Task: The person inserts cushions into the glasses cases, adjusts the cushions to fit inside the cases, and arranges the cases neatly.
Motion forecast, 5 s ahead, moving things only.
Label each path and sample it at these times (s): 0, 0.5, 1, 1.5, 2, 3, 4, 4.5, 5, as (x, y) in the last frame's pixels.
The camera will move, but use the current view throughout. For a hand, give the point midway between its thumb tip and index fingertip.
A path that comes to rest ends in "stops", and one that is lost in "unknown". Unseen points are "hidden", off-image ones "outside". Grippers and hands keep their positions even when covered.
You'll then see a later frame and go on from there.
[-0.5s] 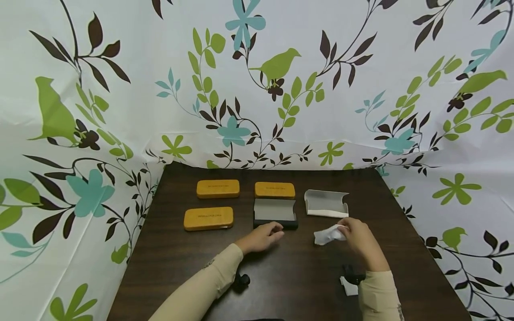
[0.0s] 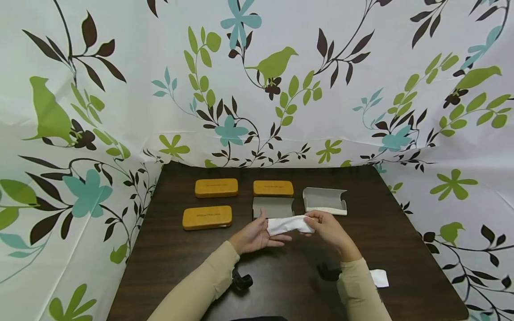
white tissue cushion: (289, 225) (278, 221) (275, 212) (274, 213) (276, 214) (272, 213) hidden hidden hidden
white tissue cushion: (376, 278) (376, 278) (376, 278) (376, 278) (376, 278) (376, 278) (376, 278) (364, 276) (359, 270)
left hand: (275, 217) (266, 217) (257, 211) (255, 206) (261, 221) (256, 204) (255, 226) stops
right hand: (303, 223) (296, 224) (290, 211) (290, 211) (287, 212) (291, 203) (356, 243) (385, 275) unknown

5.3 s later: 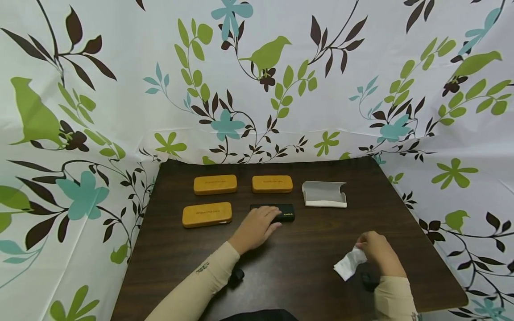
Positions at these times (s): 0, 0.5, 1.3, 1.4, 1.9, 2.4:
white tissue cushion: (351, 262) (299, 247) (309, 203) (313, 200) (327, 197) hidden
left hand: (279, 222) (307, 230) (289, 199) (286, 193) (276, 194) unknown
right hand: (358, 250) (305, 232) (317, 200) (321, 196) (338, 193) unknown

